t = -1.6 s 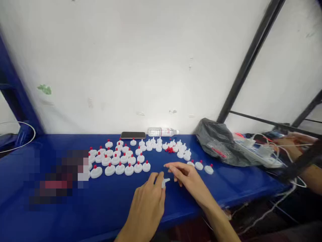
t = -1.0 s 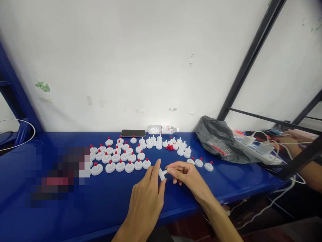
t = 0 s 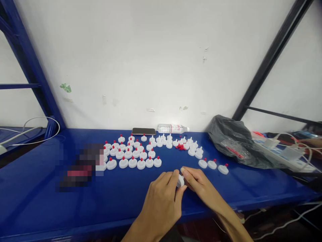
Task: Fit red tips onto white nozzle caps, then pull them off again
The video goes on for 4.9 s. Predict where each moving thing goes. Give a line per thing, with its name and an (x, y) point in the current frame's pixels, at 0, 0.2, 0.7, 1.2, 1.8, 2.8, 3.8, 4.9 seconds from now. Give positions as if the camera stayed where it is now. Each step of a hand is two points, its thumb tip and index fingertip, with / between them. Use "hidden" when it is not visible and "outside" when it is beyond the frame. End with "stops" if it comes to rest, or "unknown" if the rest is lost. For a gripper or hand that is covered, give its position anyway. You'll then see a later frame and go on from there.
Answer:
white nozzle cap: (181, 181) (180, 181) (187, 178) (165, 162) stops
left hand: (181, 186)/(182, 174) (181, 186)/(182, 174) (176, 184)/(178, 193) (177, 187)/(179, 197) (179, 188)/(179, 195) (180, 189)/(178, 193) (181, 190)/(178, 194) (183, 193)/(180, 181)
right hand: (181, 169)/(190, 184) (181, 171)/(189, 186) (181, 165)/(196, 180) (183, 162)/(190, 184) (180, 167)/(174, 169) (186, 154)/(186, 147) (186, 153)/(184, 147) (183, 152)/(182, 145)

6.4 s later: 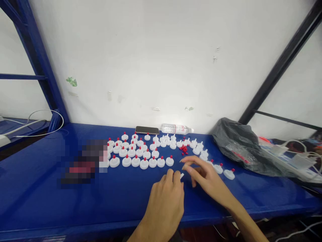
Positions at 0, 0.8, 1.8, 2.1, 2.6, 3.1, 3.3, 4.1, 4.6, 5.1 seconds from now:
white nozzle cap: (181, 176) (178, 176) (182, 181) (188, 183) (186, 185) (186, 183) (199, 177) (163, 151) stops
small red tip: hidden hidden (186, 176) hidden hidden hidden hidden (163, 146) stops
left hand: (176, 183)/(181, 180) (175, 183)/(179, 176) (180, 184)/(182, 169) (189, 188)/(190, 173) (189, 189)/(195, 178) (192, 188)/(193, 174) (190, 187)/(188, 169) (185, 189)/(188, 198) (184, 191)/(187, 199) (182, 182)/(176, 162)
right hand: (185, 167)/(181, 165) (192, 155)/(190, 157) (190, 175)/(187, 178) (192, 173)/(198, 191) (192, 176)/(198, 192) (193, 176)/(197, 194) (201, 168)/(215, 187) (200, 166)/(192, 170) (181, 150)/(177, 147) (179, 166)/(184, 173)

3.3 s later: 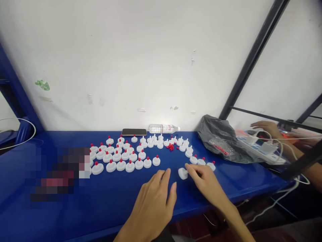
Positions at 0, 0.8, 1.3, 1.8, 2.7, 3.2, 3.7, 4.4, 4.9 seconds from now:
white nozzle cap: (183, 173) (149, 152) stops
small red tip: hidden hidden hidden hidden (173, 150) (174, 149) (172, 168) hidden hidden
left hand: (174, 185)/(172, 168) (169, 188)/(173, 195) (169, 189)/(173, 196) (167, 181)/(162, 162) (163, 182)/(166, 172) (163, 181)/(166, 172) (161, 182)/(165, 169) (165, 177)/(165, 166) (172, 186)/(170, 174)
right hand: (183, 165)/(196, 181) (183, 163)/(177, 167) (167, 150)/(163, 147) (163, 166)/(168, 172) (175, 152)/(175, 153) (174, 152)/(173, 150) (175, 168)/(173, 169) (172, 169)/(173, 181) (174, 172)/(181, 188)

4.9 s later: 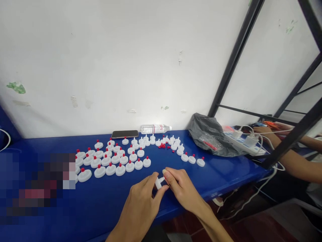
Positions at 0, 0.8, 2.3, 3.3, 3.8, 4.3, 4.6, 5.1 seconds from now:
white nozzle cap: (159, 183) (168, 175) (151, 161) stops
white nozzle cap: (158, 143) (158, 143) (158, 142) (154, 178) (154, 177) (154, 177) (154, 175) (158, 178)
small red tip: hidden hidden hidden (173, 152) (169, 161) (159, 169) hidden hidden
left hand: (163, 185)/(161, 174) (157, 180)/(157, 196) (154, 180)/(158, 170) (151, 181)/(158, 165) (152, 179)/(157, 164) (153, 179)/(155, 164) (156, 178)/(154, 163) (162, 180)/(159, 177)
right hand: (164, 172)/(172, 187) (168, 161)/(179, 177) (161, 139)/(161, 141) (175, 155)/(174, 152) (169, 158)/(171, 161) (160, 172)/(159, 169) (161, 169)/(157, 168) (162, 169)/(168, 183)

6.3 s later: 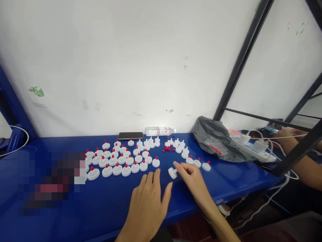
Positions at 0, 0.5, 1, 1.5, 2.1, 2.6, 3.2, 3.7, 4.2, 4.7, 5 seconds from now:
white nozzle cap: (173, 173) (168, 172) (154, 155) (144, 160) stops
white nozzle cap: hidden hidden hidden (150, 142) (161, 177) (168, 186) (167, 183) (164, 180) (166, 180) (163, 180) (167, 181)
small red tip: hidden (169, 167) (155, 150) (144, 155) stops
small red tip: hidden hidden hidden hidden hidden (163, 150) (164, 158) (170, 173) (169, 170) hidden hidden
left hand: (166, 182)/(162, 173) (158, 187)/(164, 187) (157, 189)/(164, 189) (158, 189)/(165, 189) (161, 181)/(160, 170) (160, 190)/(170, 172) (161, 186)/(166, 169) (160, 184)/(163, 168) (161, 183)/(164, 170) (161, 182)/(164, 176) (166, 184)/(169, 172)
right hand: (173, 163)/(188, 177) (166, 170)/(174, 175) (153, 154)/(155, 153) (147, 143)/(145, 142) (163, 183)/(166, 179) (167, 153)/(164, 151) (164, 158)/(165, 160) (171, 173)/(170, 174) (168, 171)/(167, 170) (167, 171)/(168, 178) (172, 172)/(167, 174)

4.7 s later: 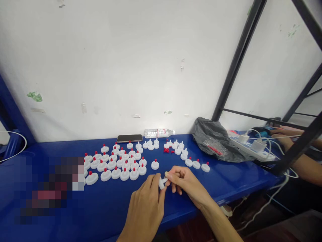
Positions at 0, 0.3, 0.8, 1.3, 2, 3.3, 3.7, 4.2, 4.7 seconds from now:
white nozzle cap: (162, 183) (166, 183) (167, 183) (163, 180) (198, 157) (206, 160) stops
white nozzle cap: (184, 157) (184, 157) (184, 157) (184, 157) (184, 157) (184, 157) (183, 157) (180, 161) (176, 166)
left hand: (160, 185)/(163, 178) (165, 187)/(168, 174) (163, 184)/(166, 175) (161, 183)/(164, 174) (160, 185)/(162, 177) (160, 187)/(165, 189) (160, 187)/(165, 187) (160, 187)/(165, 187) (161, 187)/(165, 175)
right hand: (166, 173)/(168, 180) (171, 175)/(166, 176) (165, 176)/(162, 191) (163, 174)/(155, 182) (199, 154)/(201, 156) (167, 169)/(161, 155) (185, 159)/(182, 153) (180, 163)/(175, 163) (175, 164)/(172, 163)

